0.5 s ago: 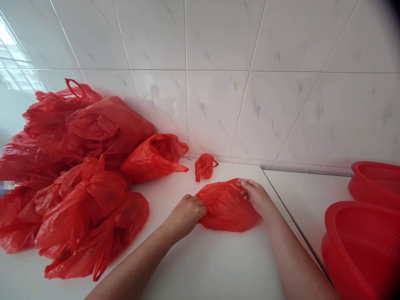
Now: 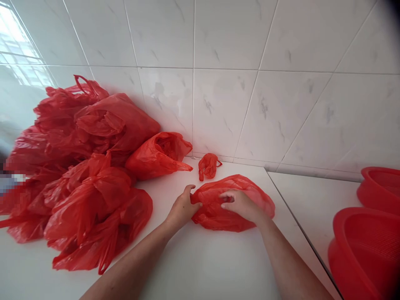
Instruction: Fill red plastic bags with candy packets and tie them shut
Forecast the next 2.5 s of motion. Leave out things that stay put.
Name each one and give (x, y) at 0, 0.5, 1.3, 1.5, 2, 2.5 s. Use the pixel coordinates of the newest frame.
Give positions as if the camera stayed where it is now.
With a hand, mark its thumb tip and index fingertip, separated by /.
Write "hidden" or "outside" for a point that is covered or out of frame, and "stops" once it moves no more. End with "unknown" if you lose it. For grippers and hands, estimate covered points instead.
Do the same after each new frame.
left hand: (200, 202)/(195, 187) (199, 195)/(199, 185) (204, 208)/(205, 217) (206, 209)/(208, 210) (205, 206)/(205, 197) (198, 206)/(206, 208)
right hand: (223, 204)/(219, 198) (232, 189)/(226, 188) (212, 204)/(206, 203) (216, 198)/(211, 196) (230, 191)/(230, 189) (227, 192)/(222, 189)

